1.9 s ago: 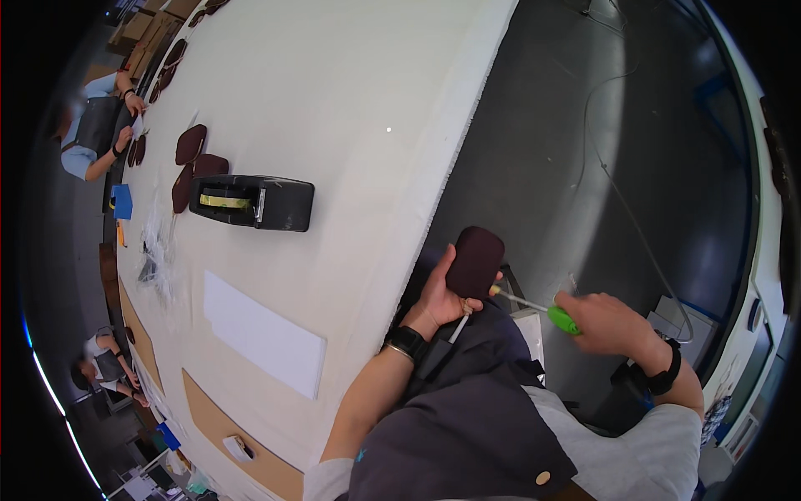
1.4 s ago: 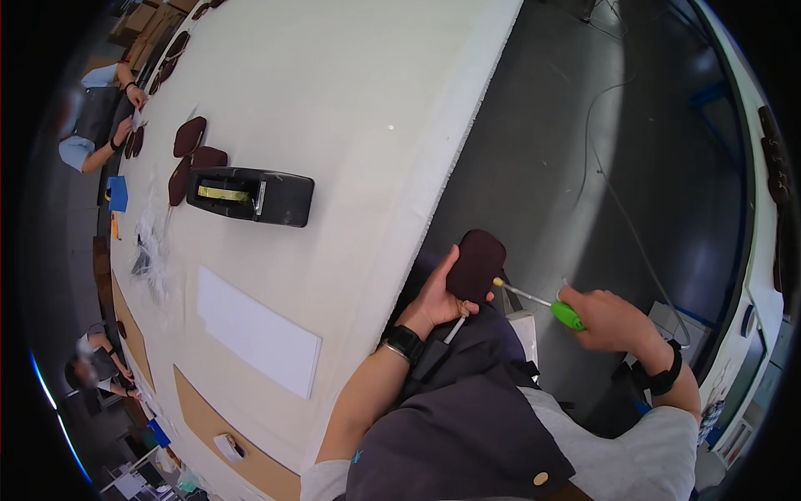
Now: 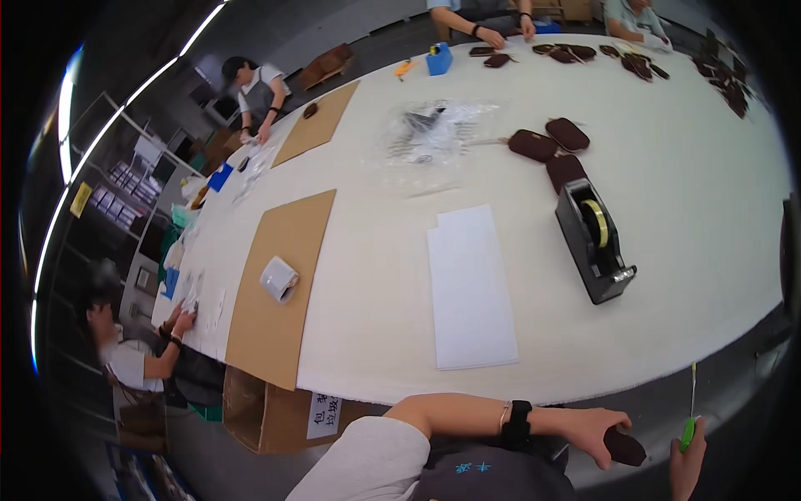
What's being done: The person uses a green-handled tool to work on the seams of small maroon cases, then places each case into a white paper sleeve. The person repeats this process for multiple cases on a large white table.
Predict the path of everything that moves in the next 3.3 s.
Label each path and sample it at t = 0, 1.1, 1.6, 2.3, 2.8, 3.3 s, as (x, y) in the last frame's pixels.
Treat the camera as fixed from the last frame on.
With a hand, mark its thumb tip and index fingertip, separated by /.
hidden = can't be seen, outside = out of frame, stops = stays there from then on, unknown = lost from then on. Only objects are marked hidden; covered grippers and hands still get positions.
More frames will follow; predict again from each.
maroon zip case: (625, 447) (476, 290) (475, 305) (475, 305) (468, 294) (475, 296)
green-handled air gun: (688, 430) (665, 274) stops
left hand: (598, 467)/(628, 428) (455, 326)/(459, 274) (462, 334)/(472, 286) (457, 329)/(449, 285) (449, 299)/(455, 291) (459, 322)/(465, 317)
right hand: (677, 439)/(692, 419) (570, 294)/(565, 279) (489, 238)/(486, 232) (493, 287)/(484, 254) (504, 333)/(493, 324) (513, 323)/(502, 315)

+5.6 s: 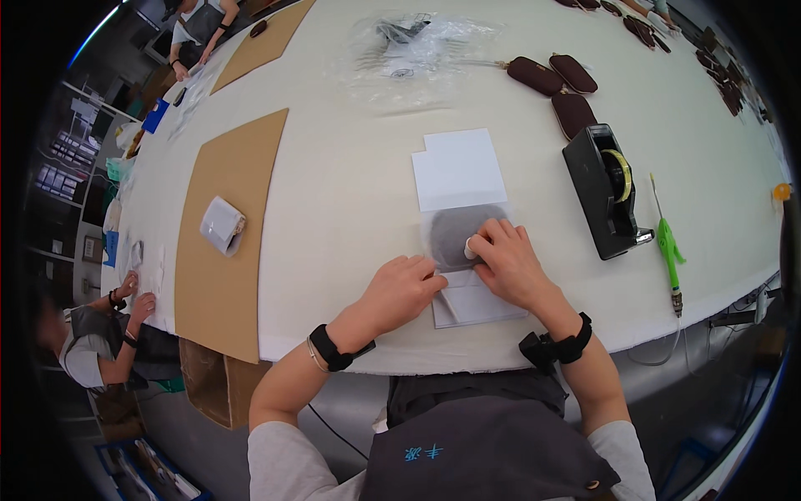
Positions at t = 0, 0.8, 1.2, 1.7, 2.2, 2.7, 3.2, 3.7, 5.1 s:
left hand: (433, 290)/(441, 284) (460, 274)/(453, 270) (464, 265)/(457, 261) (463, 264)/(456, 261) (463, 262)/(455, 261) (464, 262)/(457, 261) (465, 262)/(458, 261) (466, 264)/(460, 262) (460, 301)/(474, 271)
right hand: (485, 265)/(476, 254) (491, 264)/(478, 254) (518, 286)/(513, 275) (502, 295)/(506, 274) (516, 309)/(515, 284) (517, 278)/(511, 271) (509, 302)/(507, 274) (515, 274)/(506, 263) (649, 231)/(657, 211)

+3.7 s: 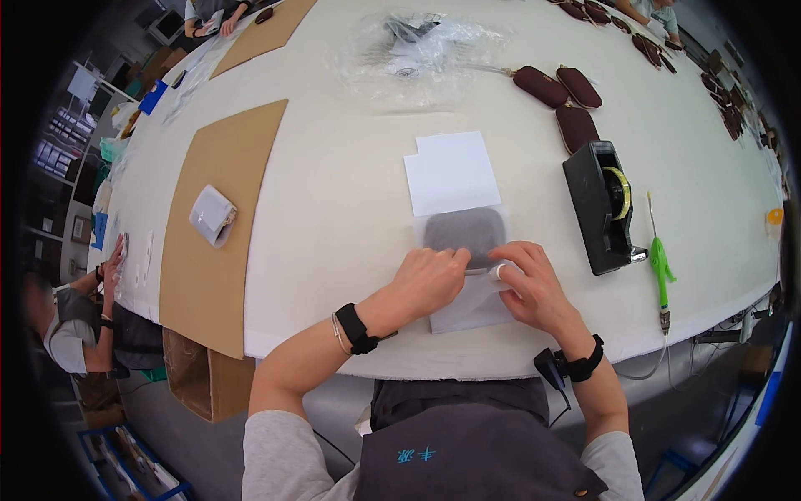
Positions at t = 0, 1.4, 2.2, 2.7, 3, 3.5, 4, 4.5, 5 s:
piece of clear tape: hidden hidden hidden hidden hidden (659, 247) (500, 237) (481, 229) hidden
left hand: (460, 270)/(453, 268) (451, 307)/(467, 278) unknown
right hand: (509, 284)/(500, 273) (643, 250)/(653, 232) (634, 269)/(651, 257) (654, 266)/(668, 252) (656, 262)/(662, 245) (668, 261)/(669, 250) (509, 234)/(516, 210) (487, 230)/(491, 204) (530, 188)/(537, 178)

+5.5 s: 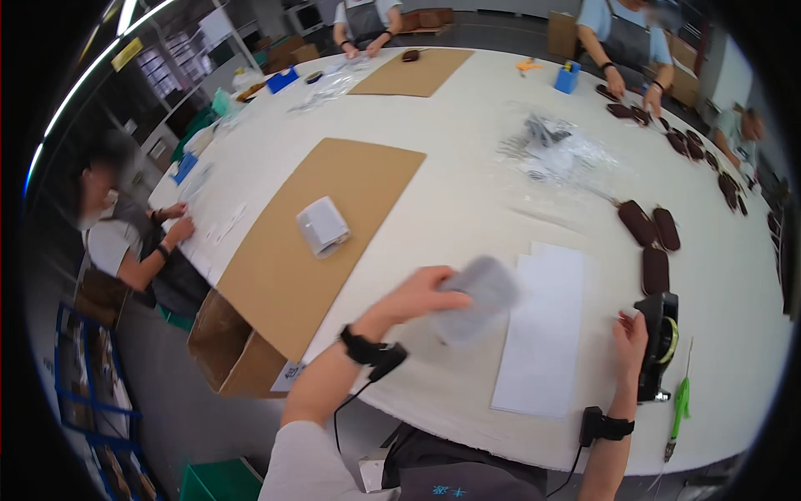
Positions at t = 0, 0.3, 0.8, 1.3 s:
maroon zip case: (476, 301) (288, 288) (307, 290) (307, 290)
white tissue paper sheet: (476, 301) (288, 288) (307, 290) (307, 290)
maroon zip case: (655, 272) (655, 272) (655, 272) (639, 278)
left hand: (459, 305)/(455, 294) (274, 288)/(273, 279) (459, 318)/(466, 290) (489, 344)/(503, 315)
right hand: (614, 325)/(621, 310) (603, 335)/(621, 313) (632, 320)/(659, 308) (623, 295)/(655, 280)

